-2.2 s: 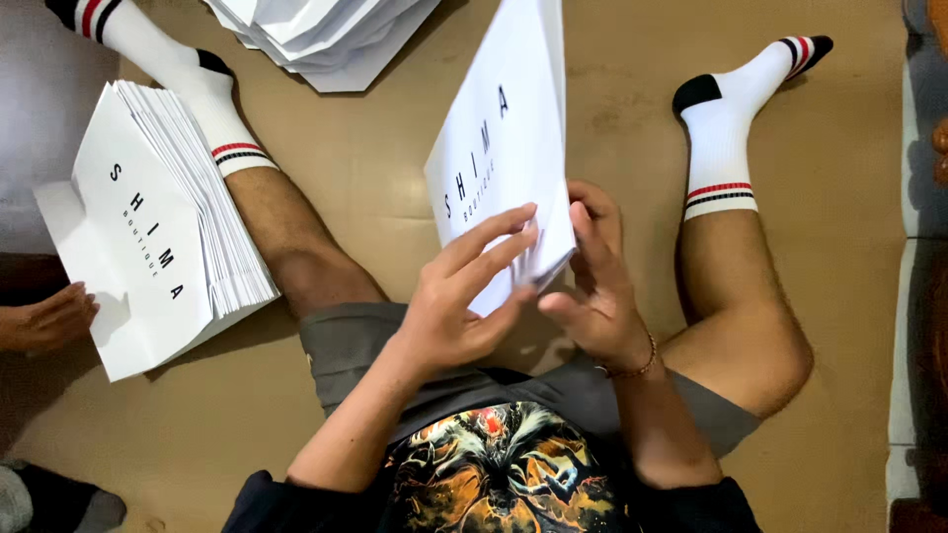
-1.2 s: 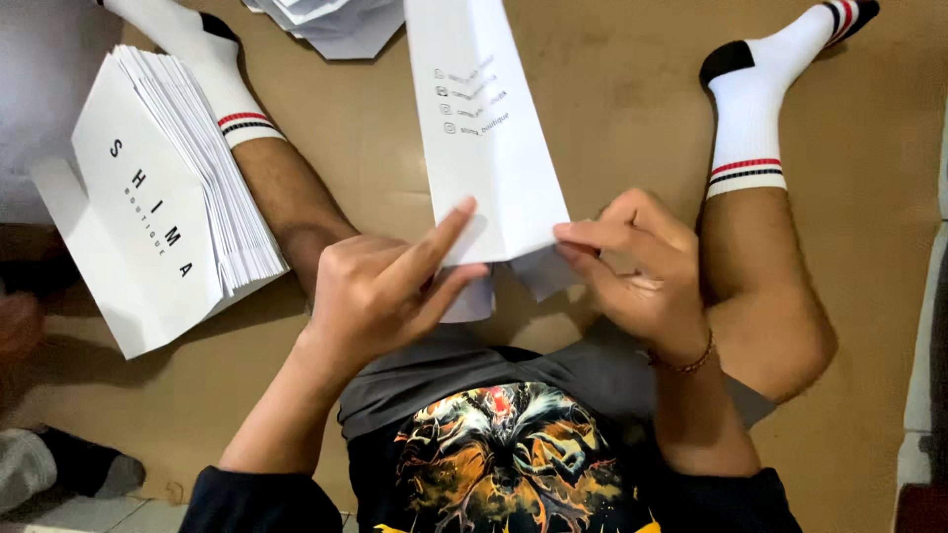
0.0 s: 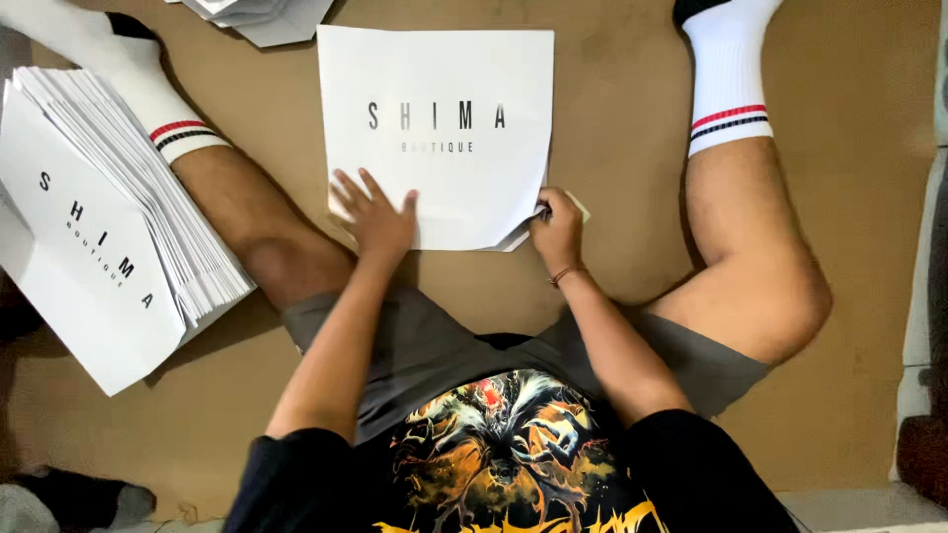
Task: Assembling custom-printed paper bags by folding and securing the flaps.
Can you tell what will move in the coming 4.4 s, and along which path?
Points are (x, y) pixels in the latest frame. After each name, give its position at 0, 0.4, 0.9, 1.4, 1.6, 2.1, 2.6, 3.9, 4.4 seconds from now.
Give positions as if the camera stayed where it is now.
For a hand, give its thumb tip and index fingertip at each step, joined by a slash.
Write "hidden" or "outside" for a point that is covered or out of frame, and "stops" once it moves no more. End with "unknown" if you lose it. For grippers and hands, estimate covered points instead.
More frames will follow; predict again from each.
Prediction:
white SHIMA paper bag: (438, 138) (433, 140) (428, 137) (426, 138) (429, 138) (430, 141) (458, 124) (466, 144) (464, 135)
small pale green creasing tool: (579, 209) (579, 209) (576, 212) (572, 214) (557, 190) (498, 248) (544, 242) (544, 242) (568, 166)
left hand: (415, 191)/(360, 171) (516, 203)/(516, 172) (518, 202)/(519, 171) (518, 205)/(515, 173) (535, 221)/(515, 174) (514, 200)/(516, 169) (368, 200)/(358, 171) (456, 173)/(434, 169) (447, 164)/(430, 174)
right hand: (533, 207)/(535, 203) (536, 223)/(533, 204) (534, 222)/(539, 206) (579, 239)/(588, 217) (564, 205)/(565, 198) (532, 269)/(506, 259) (558, 216)/(534, 194) (575, 153)/(584, 115) (575, 183)/(578, 177)

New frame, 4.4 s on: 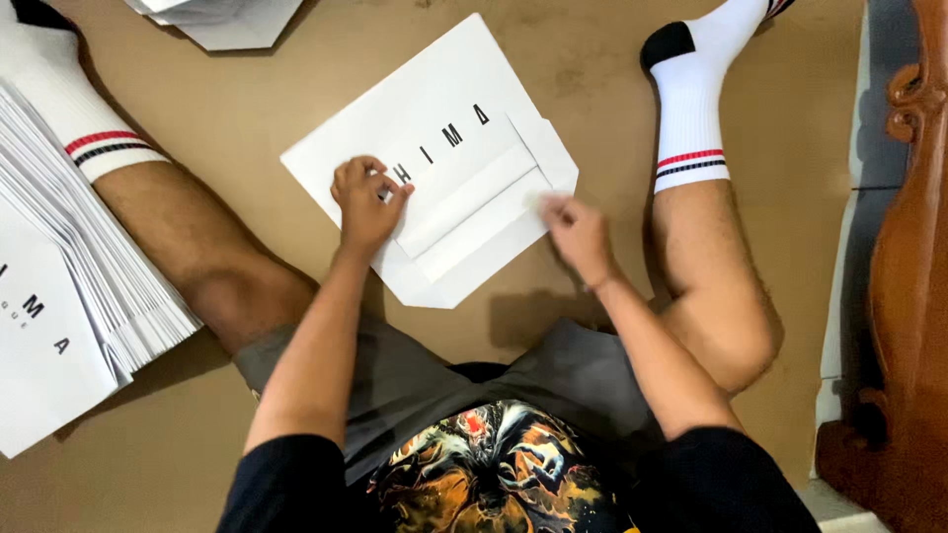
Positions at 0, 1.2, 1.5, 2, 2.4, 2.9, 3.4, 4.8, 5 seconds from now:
white SHIMA paper bag: (430, 160) (452, 185) (455, 187) (448, 171) (445, 166) (444, 141) (440, 144) outside outside
white SHIMA paper bag: (33, 314) (33, 314) (33, 314) (33, 314) (33, 314) (33, 314) (33, 314) outside outside
small pale green creasing tool: (545, 204) (594, 186) (595, 190) stops
left hand: (411, 189)/(393, 199) (448, 268)/(425, 188) (388, 265)/(384, 235) (352, 250)/(357, 223) (369, 285)/(360, 260) (375, 234)/(374, 188) (415, 227)/(372, 187) (16, 181)/outside (84, 232)/(7, 277)
right hand: (542, 214)/(544, 209) (599, 189)/(597, 178) (558, 189)/(567, 147) (536, 282)/(521, 234) (531, 254)/(544, 239) (478, 224)/(466, 209) (511, 214)/(537, 174) (488, 252)/(500, 261) (485, 220)/(490, 217)

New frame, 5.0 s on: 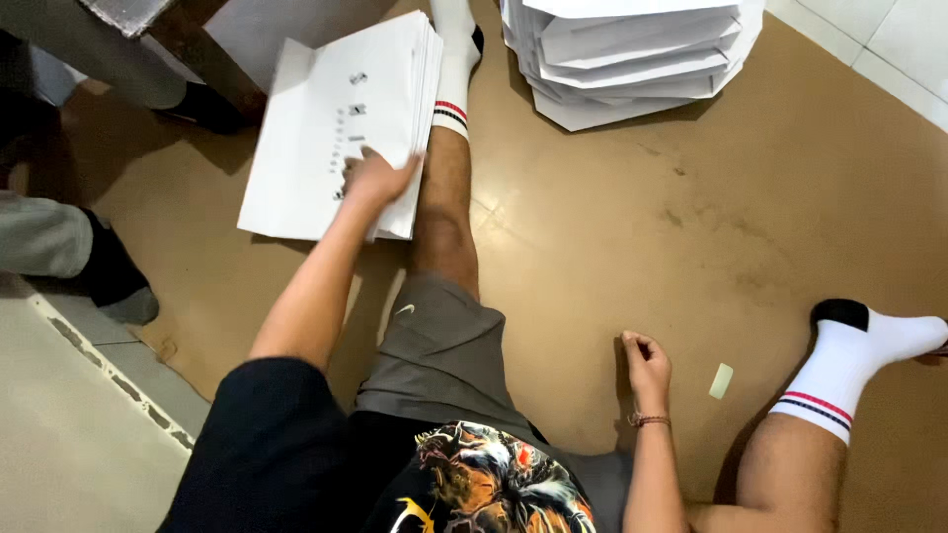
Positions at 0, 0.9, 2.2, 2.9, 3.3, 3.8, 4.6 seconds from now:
white SHIMA paper bag: (335, 133) (613, 296) (593, 286) (590, 287) (588, 289) (610, 301) (794, 277)
small pale green creasing tool: (720, 381) (720, 381) (720, 381) (693, 366) (676, 357) (711, 388) (711, 388)
left hand: (420, 149)/(357, 142) (586, 314)/(594, 282) (675, 310)/(700, 323) (661, 328)/(683, 308) (661, 331)/(680, 303) (692, 328)/(696, 303) (711, 403)/(808, 342)
right hand: (625, 330)/(627, 332) (701, 342)/(680, 350) (691, 358)/(686, 328) (708, 342)/(704, 338) (682, 365)/(670, 360) (721, 337)/(707, 335) (675, 403)/(765, 357)

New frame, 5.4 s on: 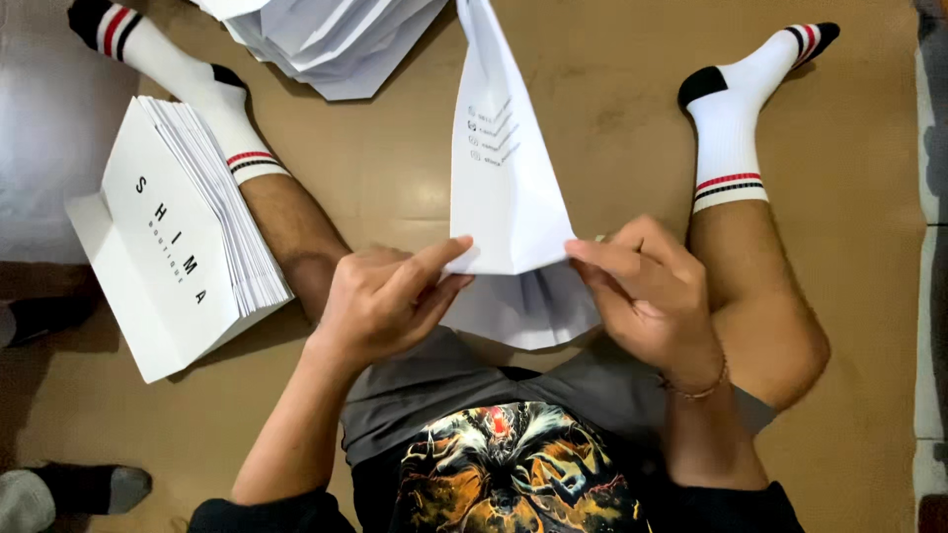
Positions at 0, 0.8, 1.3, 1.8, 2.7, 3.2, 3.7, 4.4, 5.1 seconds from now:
white SHIMA paper bag: (508, 185) (565, 177) (476, 167) (471, 172) (472, 170) (469, 175) (466, 172) (454, 196) (454, 195)
small pale green creasing tool: (618, 245) (618, 245) (618, 245) (618, 245) (590, 250) (517, 280) (524, 285) (535, 293) (535, 293)
left hand: (457, 273)/(462, 236) (539, 252)/(517, 159) (536, 228)/(519, 205) (540, 239)/(540, 213) (556, 255)/(540, 211) (535, 233)/(539, 207) (405, 244)/(399, 237) (522, 290)/(501, 217) (521, 263)/(501, 214)
right hand: (580, 258)/(568, 247) (606, 224)/(587, 218) (547, 246)/(548, 242) (561, 258)/(558, 246) (592, 252)/(592, 247) (531, 297)/(517, 286) (521, 288)/(518, 286) (538, 282)/(535, 277) (522, 269)/(534, 263)

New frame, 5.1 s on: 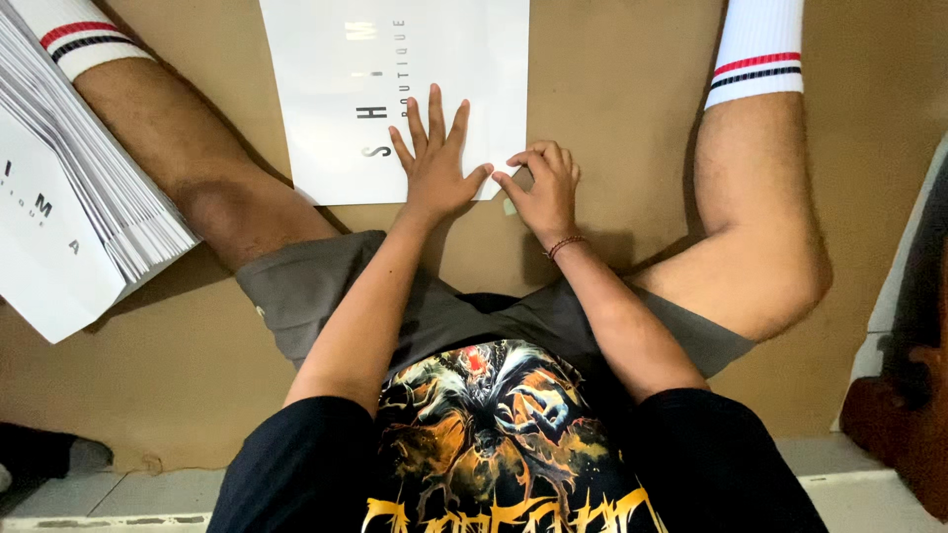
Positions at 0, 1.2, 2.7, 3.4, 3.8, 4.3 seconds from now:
white SHIMA paper bag: (400, 74) (401, 60) (426, 22) (432, 106) (453, 27) (417, 52)
left hand: (494, 168)/(465, 101) (464, 140)/(451, 98) (320, 207)/(342, 183) (411, 260)/(408, 232) (513, 175)/(509, 96) (440, 131)/(383, 95)
right hand: (495, 176)/(509, 166) (508, 192)/(510, 187) (568, 187)/(530, 168) (513, 230)/(505, 220) (588, 115)/(594, 118) (527, 147)/(526, 145)

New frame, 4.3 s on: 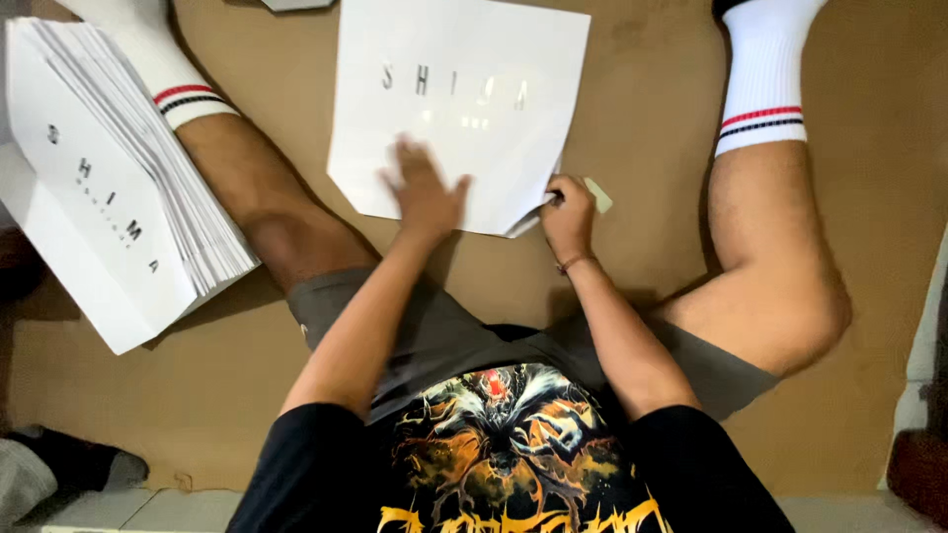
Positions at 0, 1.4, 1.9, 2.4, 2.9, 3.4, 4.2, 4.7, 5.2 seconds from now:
white SHIMA paper bag: (452, 113) (455, 111) (449, 123) (454, 123) (466, 138) (499, 108) (501, 113) (501, 105) (490, 120)
small pale green creasing tool: (598, 195) (562, 161) (508, 257) (513, 279) stops
left hand: (469, 178)/(421, 148) (551, 213)/(536, 159) (523, 191)/(519, 170) (428, 223)/(393, 191) (420, 230)/(412, 210) (406, 194)/(410, 157) (459, 154)/(427, 122) (485, 145)/(428, 118) (473, 155)/(454, 121)
right hand: (547, 194)/(546, 191) (571, 161)/(566, 155) (532, 275)/(515, 262) (519, 274)/(517, 270) (554, 237)/(542, 206) (601, 194)/(575, 173) (551, 150)/(595, 127) (554, 145)/(598, 117) (568, 148)/(590, 115)

